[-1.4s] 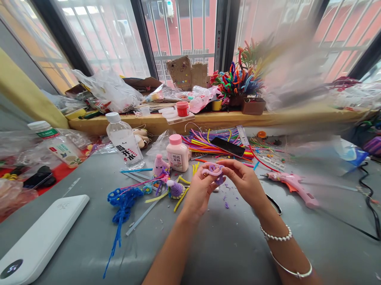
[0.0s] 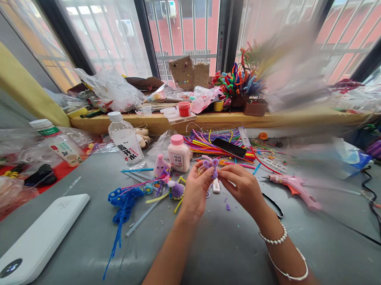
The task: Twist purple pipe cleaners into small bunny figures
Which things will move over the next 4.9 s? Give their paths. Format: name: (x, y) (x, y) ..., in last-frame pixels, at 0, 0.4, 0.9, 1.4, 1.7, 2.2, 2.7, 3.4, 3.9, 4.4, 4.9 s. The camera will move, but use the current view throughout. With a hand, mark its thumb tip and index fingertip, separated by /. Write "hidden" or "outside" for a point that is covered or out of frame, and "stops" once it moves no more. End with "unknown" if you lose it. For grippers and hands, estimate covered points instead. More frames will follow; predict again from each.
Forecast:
purple and pale pink pipe cleaner figure: (211, 165) (210, 166) (217, 172) (220, 172) (221, 173) (220, 172) stops
left hand: (214, 168)/(206, 163) (212, 166)/(202, 161) (222, 171)/(211, 164) (224, 172)/(212, 165) (225, 173)/(213, 165) (225, 172)/(214, 166) (227, 176)/(217, 167) (224, 176)/(215, 168) (221, 174)/(214, 167) (226, 174)/(215, 164) (221, 170)/(210, 163)
right hand: (221, 176)/(214, 177) (214, 182)/(212, 184) (225, 170)/(224, 172) (226, 167)/(228, 168) (227, 168)/(226, 173) (230, 169)/(228, 173) (229, 174)/(232, 178) (227, 173)/(229, 178) (226, 172)/(225, 174) (227, 169)/(227, 170) (226, 167)/(223, 171)

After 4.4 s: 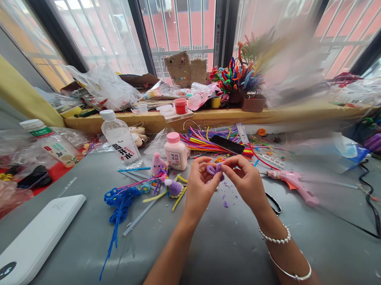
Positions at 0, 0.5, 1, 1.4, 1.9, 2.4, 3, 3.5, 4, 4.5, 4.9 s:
purple and pale pink pipe cleaner figure: (215, 170) (214, 170) (216, 171) (215, 161) (211, 162) (210, 164) (210, 166) (210, 163) (218, 167) (217, 167) (222, 161)
left hand: (223, 172)/(211, 161) (217, 167)/(206, 161) (215, 174)/(215, 164) (213, 173)/(207, 160) (217, 169)/(217, 164) (217, 170)/(216, 167) (217, 173)/(212, 173) (215, 168)/(209, 161) (223, 173)/(213, 164) (222, 172)/(208, 168) (218, 169)/(206, 158)
right hand: (223, 166)/(223, 167) (223, 164)/(220, 169) (224, 167)/(222, 168) (226, 164)/(224, 169) (221, 168)/(220, 171) (218, 172)/(219, 173) (217, 173)/(221, 177) (220, 168)/(220, 173) (223, 166)/(223, 168) (222, 166)/(223, 168) (226, 163)/(225, 164)

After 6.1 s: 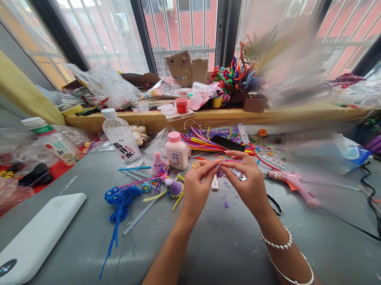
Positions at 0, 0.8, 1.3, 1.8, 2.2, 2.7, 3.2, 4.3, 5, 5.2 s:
purple and pale pink pipe cleaner figure: (219, 169) (220, 175) stops
left hand: (218, 169)/(222, 161) (222, 172)/(218, 161) (222, 172)/(215, 161) (221, 171)/(214, 163) (220, 170)/(213, 164) (218, 169)/(210, 164) (218, 169)/(209, 164) (222, 174)/(214, 168) (221, 174)/(210, 170) (222, 175)/(213, 169)
right hand: (223, 168)/(219, 165) (224, 171)/(223, 174) (223, 171)/(223, 175) (223, 169)/(222, 172) stops

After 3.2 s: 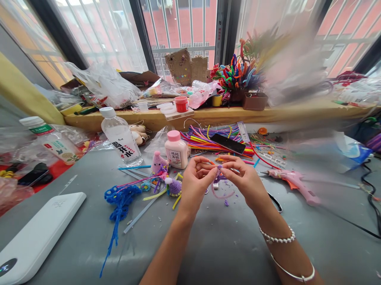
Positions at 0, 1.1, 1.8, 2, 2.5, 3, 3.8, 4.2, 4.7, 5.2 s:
purple and pale pink pipe cleaner figure: (218, 174) (221, 175) (219, 174) (220, 174) (219, 174) (210, 161) stops
left hand: (218, 168)/(208, 163) (222, 172)/(213, 167) (221, 173)/(210, 168) (222, 174)/(213, 167) (221, 173)/(209, 169) (210, 164)/(206, 155) (207, 161)/(205, 160) (208, 163)/(208, 161) (208, 163)/(204, 160) (208, 162)/(204, 161)
right hand: (221, 169)/(220, 171) (222, 169)/(223, 170) (222, 170)/(218, 171) (222, 169)/(220, 170) (221, 169)/(219, 171) (212, 178)/(210, 171) (214, 175)/(207, 168) (215, 175)/(208, 169) (218, 173)/(213, 164) (223, 169)/(221, 168)

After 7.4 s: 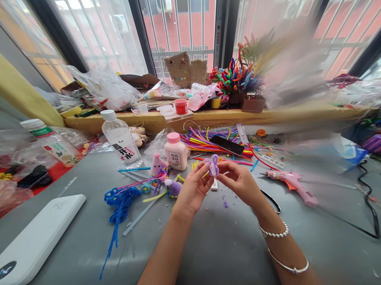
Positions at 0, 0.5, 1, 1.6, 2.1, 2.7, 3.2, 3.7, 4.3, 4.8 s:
purple and pale pink pipe cleaner figure: (213, 166) (215, 166) (220, 171) (220, 170) (220, 170) (228, 175) (226, 173) (227, 179) (216, 168) (219, 165)
left hand: (209, 165)/(208, 161) (211, 165)/(210, 165) (217, 168)/(216, 167) (217, 167)/(216, 166) (216, 167)/(216, 166) (226, 171)/(224, 171) (222, 170)/(221, 170) (227, 175)/(222, 175) (214, 168)/(211, 168) (214, 166)/(213, 165)
right hand: (215, 175)/(213, 170) (215, 179)/(213, 179) (222, 177)/(225, 179) (219, 177)/(215, 168) (224, 172)/(219, 169) (228, 169)/(225, 169) (236, 173)/(230, 170) (230, 165)/(232, 163) (217, 174)/(218, 173) (217, 173)/(218, 166)

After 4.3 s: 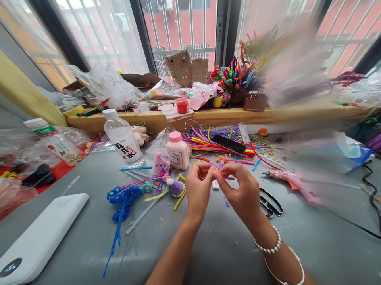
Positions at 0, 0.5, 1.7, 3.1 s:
left hand: (216, 167)/(213, 168) (216, 166)/(215, 165) (217, 165)/(217, 158) (219, 168)/(220, 166)

